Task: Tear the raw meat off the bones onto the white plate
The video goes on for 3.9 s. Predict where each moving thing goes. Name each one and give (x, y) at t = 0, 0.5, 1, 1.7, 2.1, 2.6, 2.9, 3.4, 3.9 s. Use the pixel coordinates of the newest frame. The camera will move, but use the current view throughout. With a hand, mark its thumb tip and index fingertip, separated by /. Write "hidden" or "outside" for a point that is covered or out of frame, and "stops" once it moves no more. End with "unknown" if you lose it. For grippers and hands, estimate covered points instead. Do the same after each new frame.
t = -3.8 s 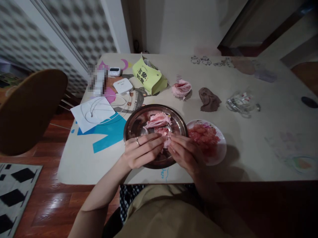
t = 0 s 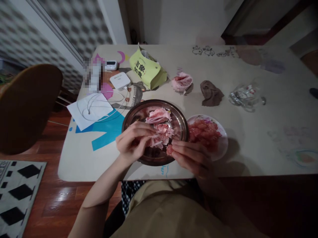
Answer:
pink pomelo segment: (153, 139) (155, 133) (152, 133) (153, 128) (154, 131) (154, 126) (154, 128) (156, 130) (155, 131)
small chunk of red pomelo flesh: (170, 150) (214, 127) (206, 134) hidden hidden hidden hidden hidden hidden
left hand: (151, 135)/(153, 136) (158, 133)/(161, 134) (156, 131)/(158, 133) (156, 127)/(155, 127) (162, 133)/(157, 125) (160, 130)/(155, 124) (157, 130)/(157, 127) (153, 130)/(159, 128) (152, 132)/(159, 132)
right hand: (173, 156)/(171, 157) (217, 129)/(216, 125) (206, 133)/(202, 130) (159, 129)/(154, 124) (162, 127)/(156, 128) (173, 121)/(171, 123) (167, 126)/(168, 123) (173, 126)/(167, 126) (177, 122)/(170, 123)

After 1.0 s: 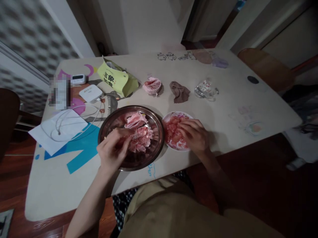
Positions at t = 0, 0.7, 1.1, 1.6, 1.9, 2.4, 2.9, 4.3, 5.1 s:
pink pomelo segment: (127, 139) (128, 133) (129, 136) (129, 132) (129, 134) (130, 135) (129, 136) (131, 129) (122, 133)
thin strip of white pith: hidden hidden hidden hidden hidden hidden hidden (140, 127) (135, 149)
left hand: (132, 136)/(133, 137) (130, 132)/(129, 132) (136, 136)/(131, 129) (136, 134)/(130, 129) (132, 134)/(131, 131) (128, 135)/(132, 132) (126, 138)/(131, 136) (127, 137)/(132, 131) (125, 134)/(129, 129)
right hand: (180, 127)/(176, 125) (134, 133)/(128, 130) (135, 131)/(130, 132) (145, 123)/(143, 125) (140, 128)/(139, 126) (146, 128)/(139, 129) (150, 123)/(143, 125) (141, 126)/(139, 128) unknown

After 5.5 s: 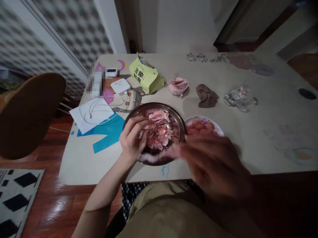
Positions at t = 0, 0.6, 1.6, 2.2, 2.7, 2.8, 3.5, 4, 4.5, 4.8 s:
pink pomelo segment: (146, 128) (151, 126) (153, 125) (157, 127) (158, 130) (158, 130) (156, 135) (157, 140) (156, 136) (158, 137)
pale pink pomelo membrane: hidden hidden hidden hidden hidden hidden hidden (160, 141) (166, 139) (169, 133)
left hand: (147, 127)/(152, 124) (153, 128)/(152, 126) (154, 127)/(153, 123) (152, 132)/(161, 127) (152, 145)/(162, 139) (151, 146)/(162, 140) unknown
right hand: (189, 181)/(181, 179) (160, 125)/(154, 120) (163, 125)/(156, 124) (161, 131)/(155, 128) (160, 143)/(152, 142) (160, 144)/(153, 143) (160, 150)/(154, 149) (162, 147)/(158, 140) (163, 138)/(160, 131) (169, 132)/(166, 128)

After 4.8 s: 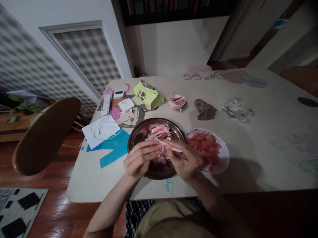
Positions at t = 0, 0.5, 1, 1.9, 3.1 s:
pink pomelo segment: (159, 149) (163, 154) (166, 165) (178, 187) (195, 171)
pale pink pomelo membrane: (168, 146) (167, 141) (168, 138) (175, 137) (130, 131)
left hand: (155, 155)/(161, 153) (158, 163)/(164, 161) (161, 174)/(168, 173) (176, 191)/(174, 194) (194, 180)/(194, 186)
right hand: (169, 144)/(165, 141) (169, 140)/(164, 138) (171, 137)/(167, 134) (181, 138)/(179, 134) (124, 133)/(137, 136)

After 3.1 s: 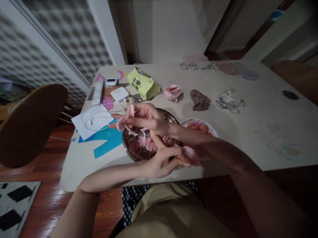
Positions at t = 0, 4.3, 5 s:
pink pomelo segment: (189, 156) (133, 123) (143, 122)
pale pink pomelo membrane: (125, 119) (150, 143) (158, 140)
left hand: (189, 164)/(189, 170) (147, 112)/(142, 112) (147, 120)/(150, 115)
right hand: (119, 121)/(133, 123) (157, 139)/(154, 141) (157, 141)/(155, 142)

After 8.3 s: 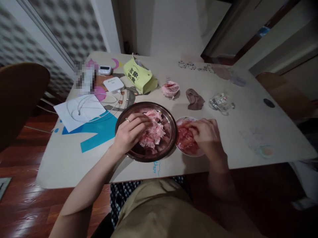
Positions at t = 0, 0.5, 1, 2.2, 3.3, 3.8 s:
left hand: (149, 130)/(155, 125) (145, 125)/(147, 120) (145, 127)/(151, 124) (149, 129)/(153, 117) (146, 131)/(150, 122) (142, 129)/(150, 126)
right hand: (192, 126)/(185, 127) (153, 126)/(149, 125) (153, 127)/(152, 129) (156, 128)/(150, 124) (154, 137)/(144, 134) (153, 136)/(150, 130)

